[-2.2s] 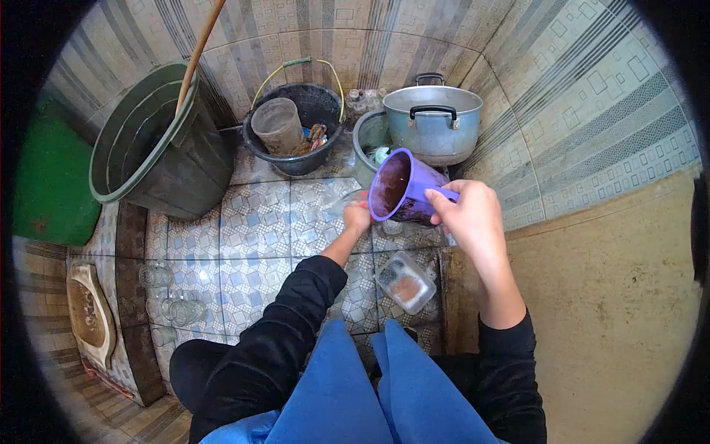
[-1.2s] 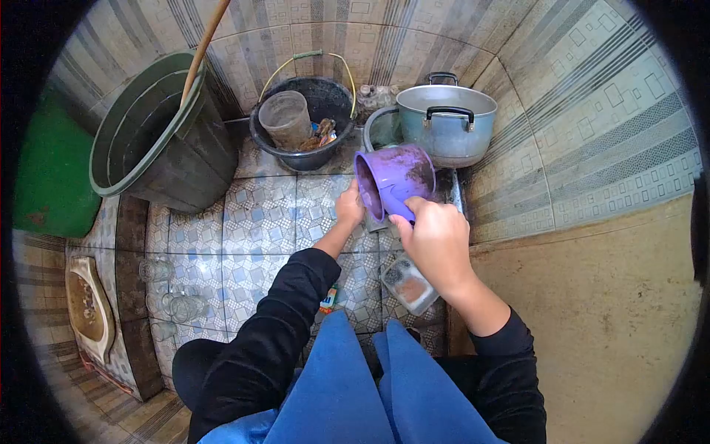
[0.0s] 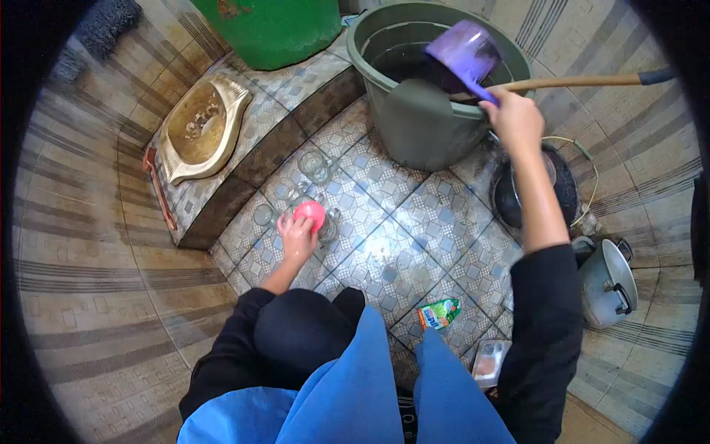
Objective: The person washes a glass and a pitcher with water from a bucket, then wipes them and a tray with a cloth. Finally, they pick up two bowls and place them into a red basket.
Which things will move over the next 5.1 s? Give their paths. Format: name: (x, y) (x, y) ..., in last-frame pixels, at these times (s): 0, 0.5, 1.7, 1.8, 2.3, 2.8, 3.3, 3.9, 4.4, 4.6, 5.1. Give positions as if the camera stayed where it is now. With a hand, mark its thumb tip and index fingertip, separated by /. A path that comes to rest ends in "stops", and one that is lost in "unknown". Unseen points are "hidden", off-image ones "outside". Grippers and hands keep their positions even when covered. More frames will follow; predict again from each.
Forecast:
purple plastic water dipper: (464, 55) (437, 63) (578, 327) (580, 323) (590, 302) (651, 254) (468, 44) (480, 52) (596, 262) (591, 293) (596, 293)
round pink lid: (309, 214) (320, 227) stops
large clear glass mug: hidden hidden hidden (549, 309) (564, 295) (554, 293) (525, 243) (512, 224) (549, 283) (556, 289) (567, 288)
left hand: (313, 230)/(311, 223) (325, 240)/(318, 224) (523, 286)/(517, 285) (526, 275)/(523, 289) (522, 290)/(534, 260) (533, 278)/(533, 253) (523, 220)/(522, 245) (519, 209)/(514, 220) (537, 248)/(539, 269) (539, 258)/(543, 276) (527, 288)/(530, 254)
right hand: (484, 102)/(492, 91) (487, 68)/(482, 74) (581, 361)/(581, 361) (579, 361)/(580, 361) (580, 346)/(584, 345) (614, 332)/(617, 331) (508, 88)/(514, 87) (533, 77)/(524, 85) (598, 313)/(604, 309) (586, 336)/(591, 333) (581, 339)/(588, 336)

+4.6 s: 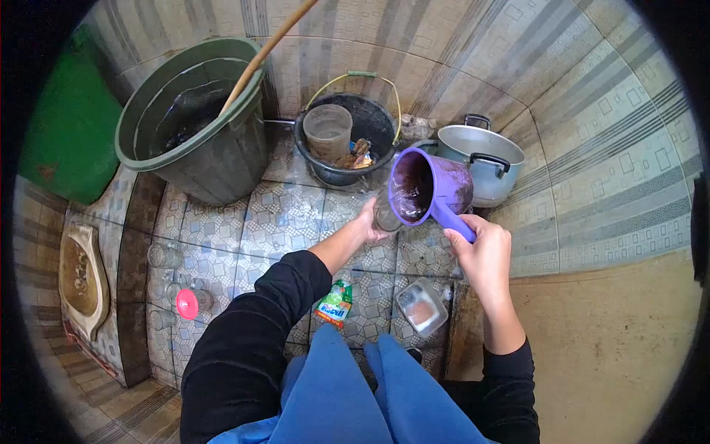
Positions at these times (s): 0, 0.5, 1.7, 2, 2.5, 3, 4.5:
purple plastic water dipper: (428, 188) (436, 183) (179, 127) stops
large clear glass mug: (387, 213) (386, 205) (321, 215) (358, 204) (171, 250) (123, 321) hidden
left hand: (379, 193)/(398, 204) (386, 227)/(365, 197) (330, 232)/(335, 189) (363, 203)/(380, 185) (189, 264)/(149, 230) (137, 324)/(109, 310) unknown
right hand: (450, 232)/(458, 223) (449, 237)/(456, 229) (352, 197)/(347, 198) (365, 201)/(362, 204) (272, 239)/(270, 231) (202, 289)/(202, 289) unknown

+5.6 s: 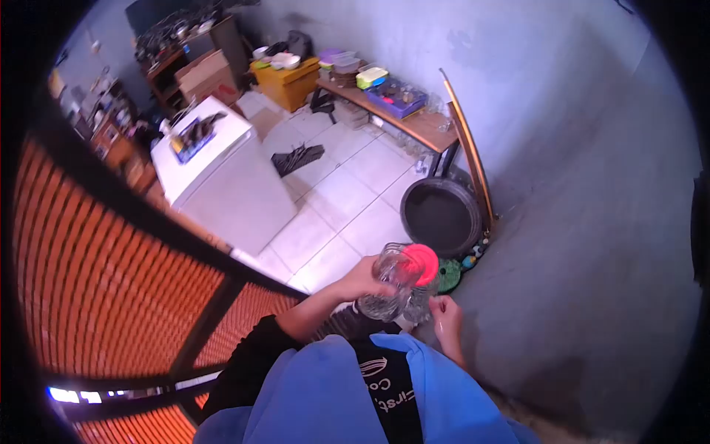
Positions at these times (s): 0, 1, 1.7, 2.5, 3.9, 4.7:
round pink lid: (418, 264) (307, 70) (266, 40) (222, 30) (159, 79) (151, 85)
large clear glass mug: (388, 284) (294, 81) (260, 50) (222, 35) (166, 77) (160, 77)
clear glass mug: (416, 304) (334, 75) (282, 31) (227, 28) (155, 70) (149, 72)
left hand: (395, 293)/(406, 262) (285, 74)/(300, 80) (250, 49)/(261, 49) (217, 35)/(221, 36) (166, 77)/(160, 83) (159, 74)/(156, 87)
right hand: (431, 301)/(434, 306) (349, 97)/(351, 102) (289, 43)/(295, 45) (234, 37)/(238, 38) (162, 74)/(162, 76) (138, 129)/(134, 132)

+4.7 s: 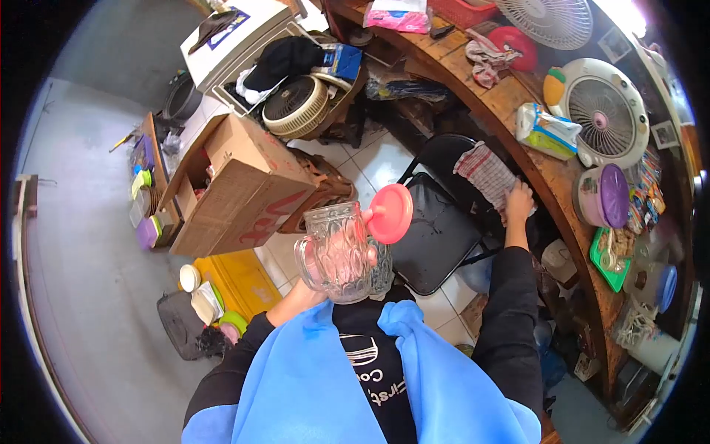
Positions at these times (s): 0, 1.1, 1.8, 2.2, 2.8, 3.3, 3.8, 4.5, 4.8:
round pink lid: (389, 213) (395, 244) (387, 238) (376, 244) (357, 255) (400, 306) (426, 312) (444, 304) (458, 315)
large clear glass mug: (338, 251) (341, 292) (344, 284) (314, 285) (315, 304) (348, 323) (379, 333) (388, 331) (403, 334)
clear glass mug: (377, 269) (333, 252) (308, 244) (295, 240) (309, 261) hidden hidden hidden hidden
red and white checked cloth: (490, 176) (401, 274) (406, 278) (350, 224) (384, 261) (483, 271) (483, 272) (467, 316) (470, 274)
left hand: (323, 243)/(371, 216) (317, 306)/(369, 257) (317, 302)/(371, 248) (290, 305)/(339, 245) (281, 320)/(348, 265) (320, 338)/(384, 283) (351, 353)/(415, 298) (360, 350)/(423, 294) (380, 347)/(431, 289)
right hand: (512, 191)/(521, 177) (388, 260)/(393, 226) (384, 254)/(392, 221) (338, 248)/(336, 219) (365, 278)/(376, 255) (484, 272)/(476, 260) (490, 281)/(475, 271) (487, 302)/(465, 277) (437, 334)/(462, 300)

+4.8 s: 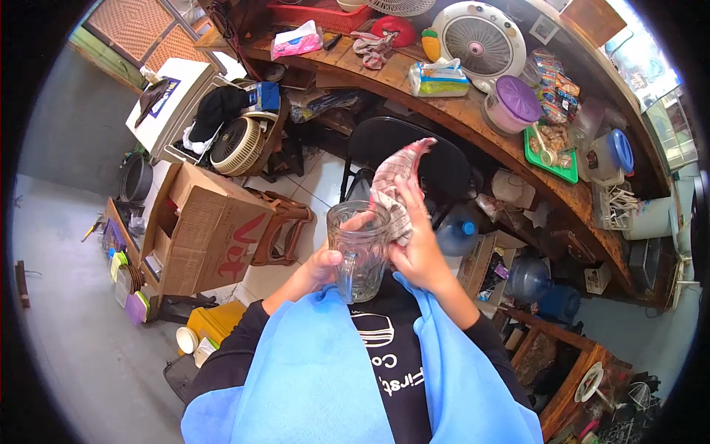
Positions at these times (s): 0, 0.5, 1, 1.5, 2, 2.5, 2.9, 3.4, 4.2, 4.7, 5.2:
round pink lid: (401, 219) (426, 218) (381, 178) (318, 4) hidden hidden hidden hidden hidden hidden hidden
large clear glass mug: (358, 250) (393, 268) (347, 212) (264, 69) (252, 56) (287, 88) (362, 186) (365, 264) (394, 371) (488, 419) (492, 402)
clear glass mug: hidden hidden hidden hidden hidden (334, 122) (429, 194) (400, 245) (412, 379) (477, 427) (490, 414)
red and white checked cloth: (397, 185) (460, 197) (415, 180) (336, 10) (343, 52) (353, 113) (454, 186) (429, 232) (431, 381) (483, 425) (512, 393)
left hand: (336, 254)/(371, 211) (372, 287)/(405, 228) (326, 229)/(358, 177) (241, 72)/(278, 50) (228, 55)/(267, 42) (263, 82)/(313, 60) (338, 163)/(396, 159) (377, 229)/(404, 240) (421, 353)/(421, 385) (499, 403)/(481, 427) (509, 378)/(501, 411)
right hand: (390, 241)/(390, 195) (453, 207)/(458, 185) (401, 186)/(391, 173) (323, 6)/(328, 9) (350, 3)/(354, 5) (346, 112)/(334, 117) (435, 208)/(429, 178) (410, 243)/(409, 234) (427, 374)/(417, 378) (489, 412)/(468, 404) (490, 406)/(489, 397)

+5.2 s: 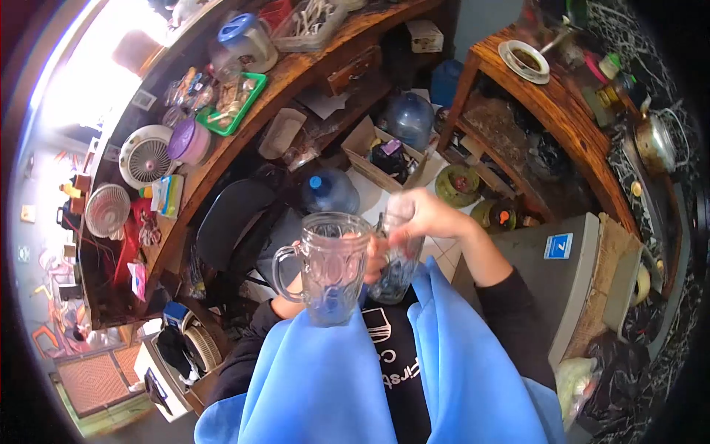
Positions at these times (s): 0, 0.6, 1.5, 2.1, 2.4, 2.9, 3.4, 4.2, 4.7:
large clear glass mug: (332, 268) (282, 243) (295, 220) (327, 174) (356, 180) (369, 92) (367, 4) (365, 11) (371, 30)
clear glass mug: (396, 258) (337, 221) (335, 194) (396, 169) (412, 171) (411, 94) (398, 16) outside outside
red and white checked cloth: (398, 211) (346, 183) (363, 189) (419, 228) (481, 147) (421, 98) (427, 25) outside hidden
left hand: (303, 241)/(369, 252) (256, 232)/(311, 203) (260, 221)/(311, 172) (318, 159)/(340, 128) (320, 164)/(387, 147) (350, 67)/(404, 80) outside/(387, 4) (343, 5)/(365, 7) (347, 24)/(370, 27)
right hand: (393, 252)/(390, 245) (345, 193)/(349, 150) (362, 225)/(375, 185) (437, 200)/(398, 196) (479, 145)/(481, 143) (412, 97)/(400, 108) (420, 25)/(403, 30) outside outside

